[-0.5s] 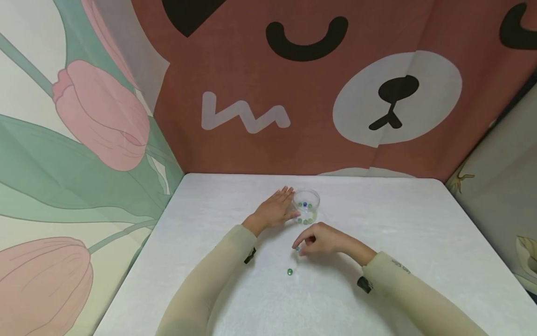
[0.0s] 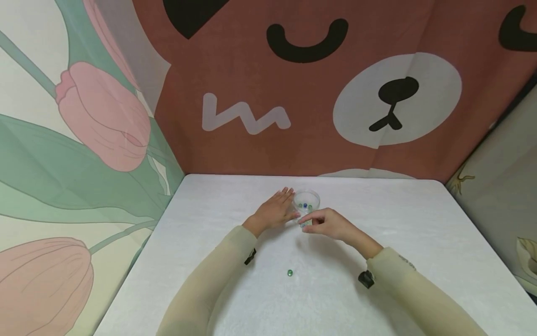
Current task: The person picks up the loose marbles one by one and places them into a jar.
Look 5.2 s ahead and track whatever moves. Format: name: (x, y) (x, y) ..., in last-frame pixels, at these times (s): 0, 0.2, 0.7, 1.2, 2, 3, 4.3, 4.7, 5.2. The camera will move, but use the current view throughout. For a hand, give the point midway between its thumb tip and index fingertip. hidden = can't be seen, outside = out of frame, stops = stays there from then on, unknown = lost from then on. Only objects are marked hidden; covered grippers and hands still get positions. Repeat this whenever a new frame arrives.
pale blue glass marble: (301, 226) (303, 216) (306, 203) hidden hidden hidden hidden hidden hidden
green glass marble: (289, 273) (289, 273) (289, 273) (289, 273) (289, 273) (289, 273) (289, 255) (299, 222) (308, 202)
right hand: (303, 228) (306, 218) (309, 203) (308, 200) (303, 213) (293, 261) (292, 256) (301, 224) (311, 203)

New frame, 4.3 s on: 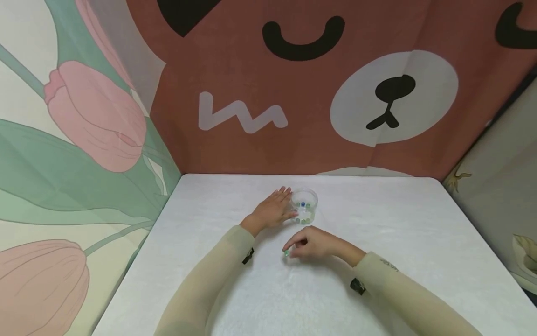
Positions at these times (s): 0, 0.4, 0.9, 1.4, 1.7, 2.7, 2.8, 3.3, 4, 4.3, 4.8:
green glass marble: (286, 254) (296, 221) (305, 201) (306, 201) (306, 202) hidden hidden hidden hidden hidden hidden
right hand: (290, 255) (298, 223) (308, 202) (308, 201) (308, 200) (309, 201) (308, 200) (310, 200) (321, 196) (326, 197) (332, 199)

